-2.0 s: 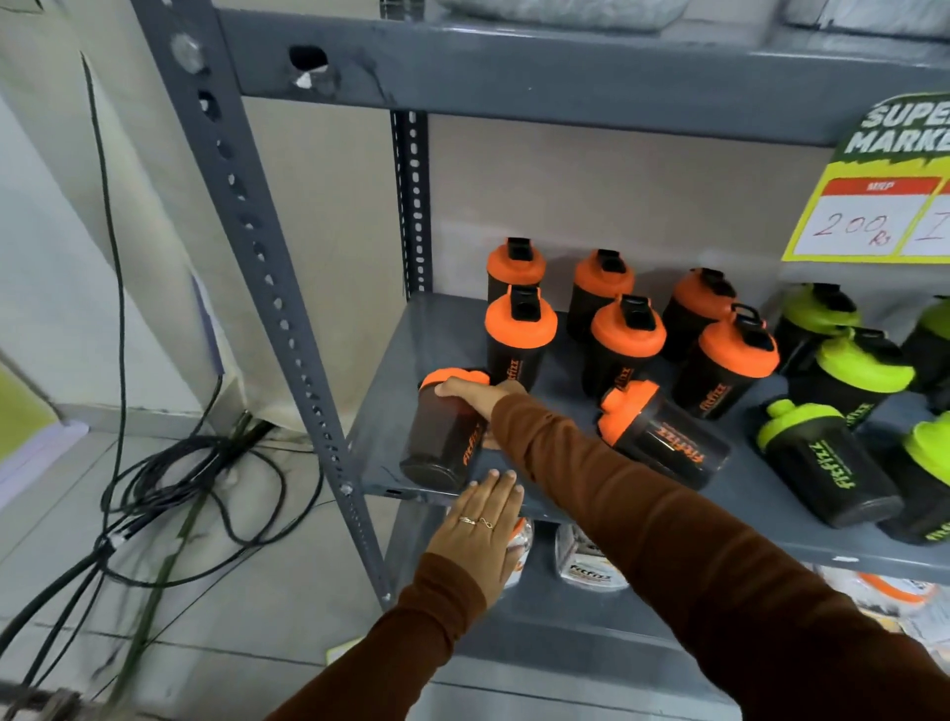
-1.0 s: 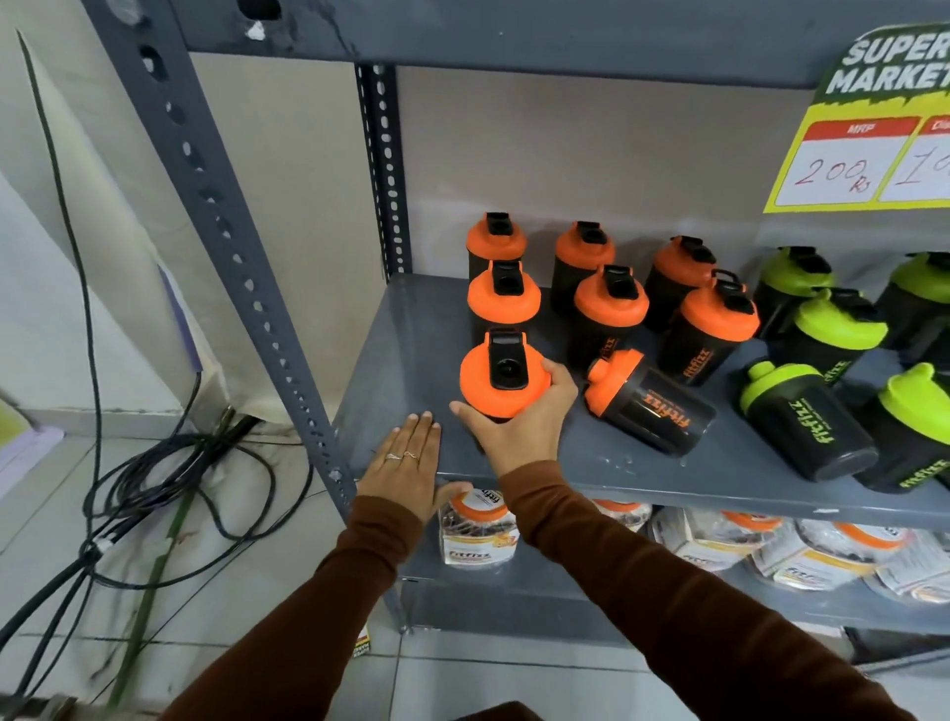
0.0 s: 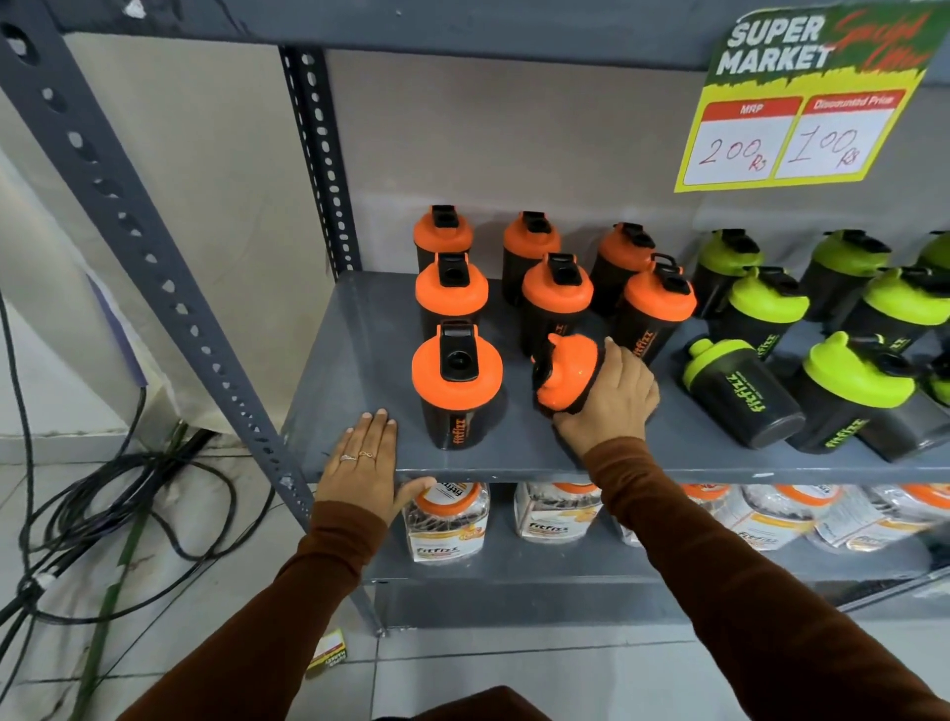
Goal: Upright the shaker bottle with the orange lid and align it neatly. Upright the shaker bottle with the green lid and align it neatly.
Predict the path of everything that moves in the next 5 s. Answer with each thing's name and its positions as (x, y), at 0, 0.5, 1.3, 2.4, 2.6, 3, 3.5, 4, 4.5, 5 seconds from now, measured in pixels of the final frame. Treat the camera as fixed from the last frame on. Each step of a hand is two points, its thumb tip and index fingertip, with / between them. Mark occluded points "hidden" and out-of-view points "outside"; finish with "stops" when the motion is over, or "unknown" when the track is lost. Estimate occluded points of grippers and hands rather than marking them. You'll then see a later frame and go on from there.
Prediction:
orange-lid shaker bottle: (591, 378) (587, 381) (567, 383) stops
orange-lid shaker bottle: (897, 422) (897, 422) (897, 422) outside outside (690, 370) (678, 382) stops
green-lid shaker bottle: (741, 391) (741, 391) (741, 391) (741, 391) (741, 391) (741, 391) (741, 391) (730, 378) (761, 354) (924, 276)
left hand: (432, 455)/(382, 457) (432, 458)/(382, 455) (722, 477)/(691, 431) (740, 457)/(659, 455) (705, 458)/(641, 458) (662, 457)/(618, 452) (653, 462)/(620, 445) (648, 468)/(621, 447) (659, 467)/(619, 461) (662, 457)/(619, 468)
right hand: (560, 409)/(613, 342) (550, 395)/(615, 360) (874, 391)/(907, 375) outside (904, 354)/(942, 312) (670, 424)/(698, 358) (677, 431)/(712, 357) (716, 436)/(738, 385) (735, 394)/(810, 326) (861, 312)/outside

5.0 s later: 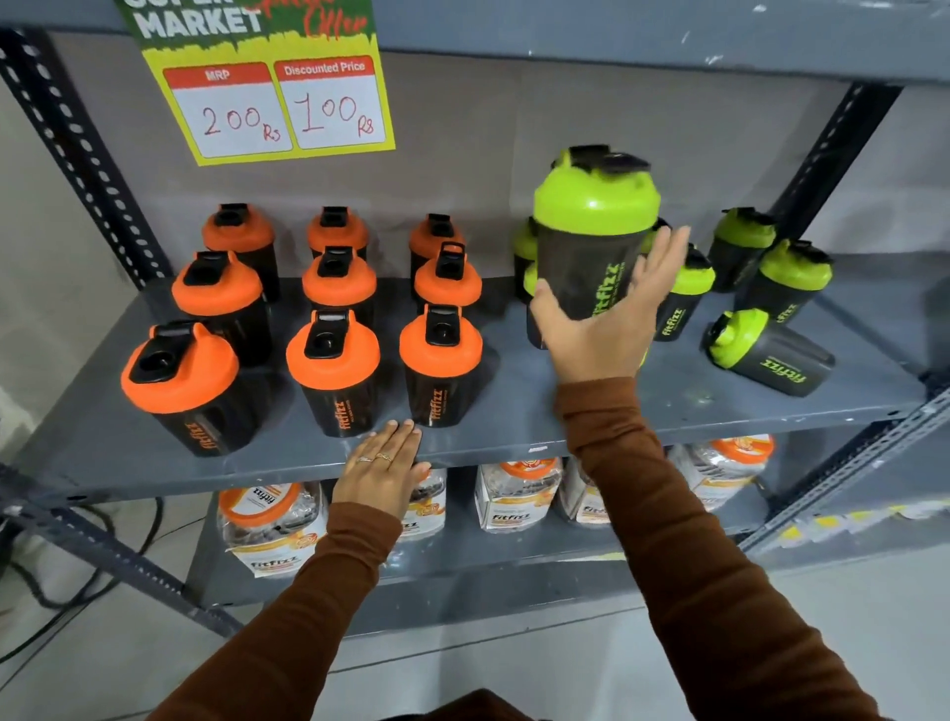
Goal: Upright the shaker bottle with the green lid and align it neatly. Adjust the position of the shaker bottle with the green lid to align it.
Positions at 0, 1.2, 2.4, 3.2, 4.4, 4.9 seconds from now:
green-lid shaker bottle: (591, 245) (686, 351) (686, 351) (680, 347) (719, 350) (727, 352)
green-lid shaker bottle: (770, 354) (770, 354) (825, 334) (829, 341) (836, 347) (845, 346)
left hand: (424, 441)/(410, 456) (567, 473)/(513, 449) (626, 430)/(538, 436) (709, 386)/(645, 357) (742, 401)/(682, 373) (747, 404)/(688, 375)
right hand: (540, 283)/(660, 239) (699, 391)/(737, 360) (785, 360)/(849, 331) (795, 377)/(846, 344) (807, 391)/(846, 358) (811, 389)/(856, 354)

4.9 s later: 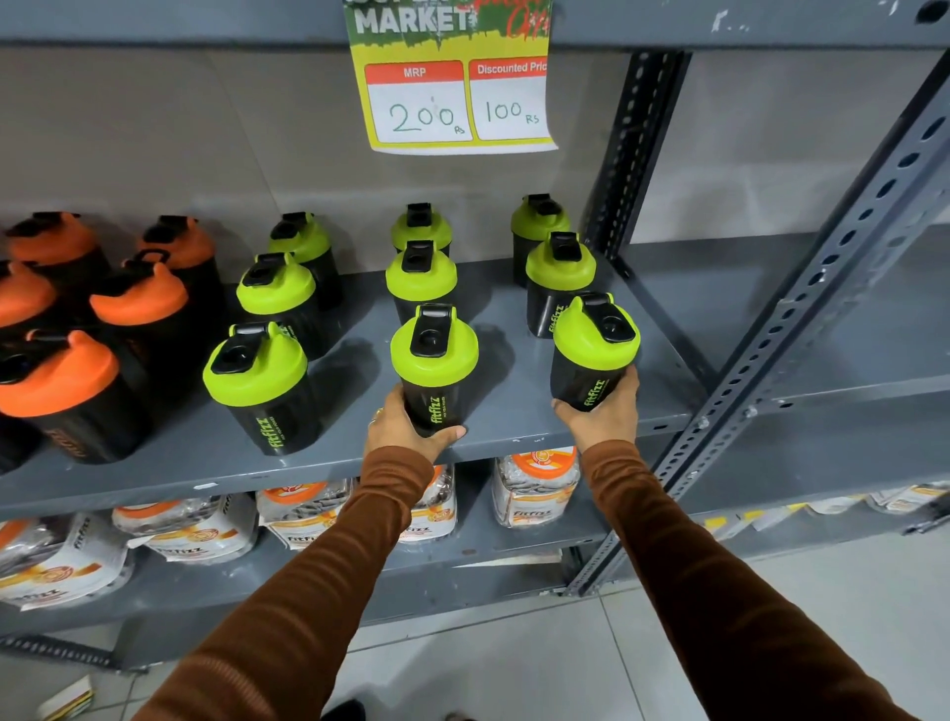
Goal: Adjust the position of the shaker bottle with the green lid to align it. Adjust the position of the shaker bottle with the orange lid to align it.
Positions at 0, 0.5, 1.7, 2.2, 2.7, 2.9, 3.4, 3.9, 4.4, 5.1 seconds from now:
orange-lid shaker bottle: (74, 398) (74, 398) (74, 398) (86, 397) (110, 399) (114, 398) (97, 408) (94, 407) (91, 407) (63, 411)
green-lid shaker bottle: (433, 367) (433, 367) (455, 367) stops
left hand: (466, 425)/(416, 391) (454, 422)/(413, 390) (213, 458)/(187, 444) (131, 442)/(29, 402) (155, 450)/(105, 412) (157, 464)/(115, 411) (133, 474)/(104, 423) (135, 475)/(110, 423) (136, 481)/(110, 420) (65, 498)/outside
right hand: (555, 404)/(612, 362) (554, 401)/(613, 362) (271, 452)/(322, 379) (244, 446)/(325, 380) (238, 445)/(311, 389) (241, 455)/(311, 385) (241, 454)/(302, 401) (240, 455)/(303, 402) (247, 454)/(309, 396) (41, 490)/(131, 408)

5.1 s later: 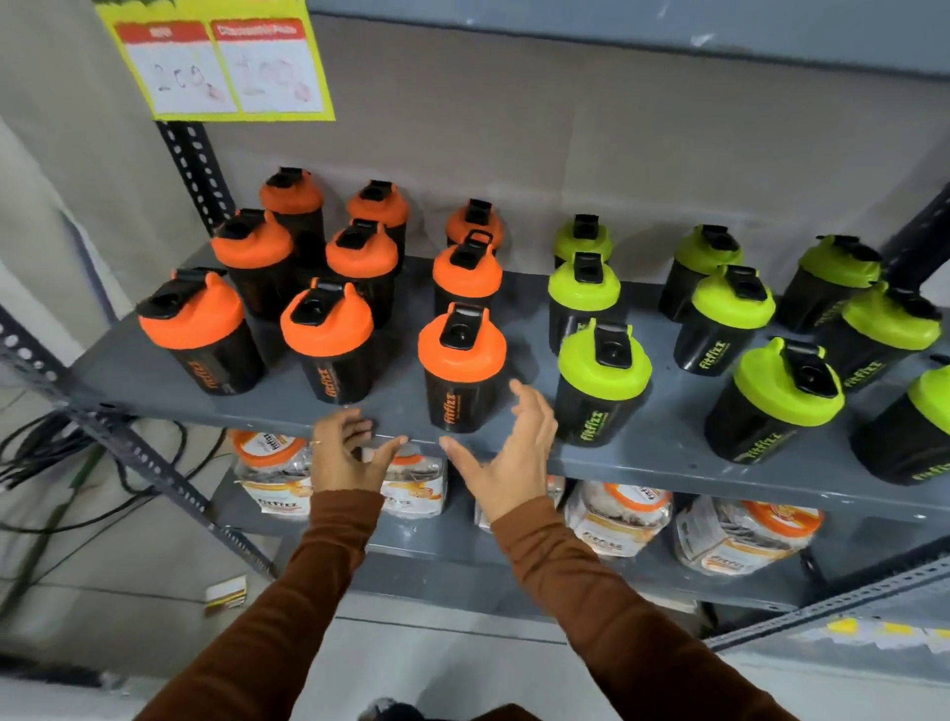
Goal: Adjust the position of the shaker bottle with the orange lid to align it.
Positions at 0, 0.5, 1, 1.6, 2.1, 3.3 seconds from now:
orange-lid shaker bottle: (203, 333) (203, 333) (203, 333) (203, 333) (221, 338) (227, 341)
orange-lid shaker bottle: (331, 342) (336, 346) (339, 350) (336, 348) (349, 350) (350, 355)
left hand: (407, 440)/(362, 408) (359, 409)/(303, 344) (354, 406)/(316, 356) (303, 409)/(270, 374) (243, 399)/(195, 329) (234, 400)/(221, 362)
right hand: (441, 435)/(507, 378) (428, 422)/(494, 382) (429, 419)/(486, 394) (326, 440)/(398, 376) (304, 408)/(383, 351) (310, 411)/(376, 370)

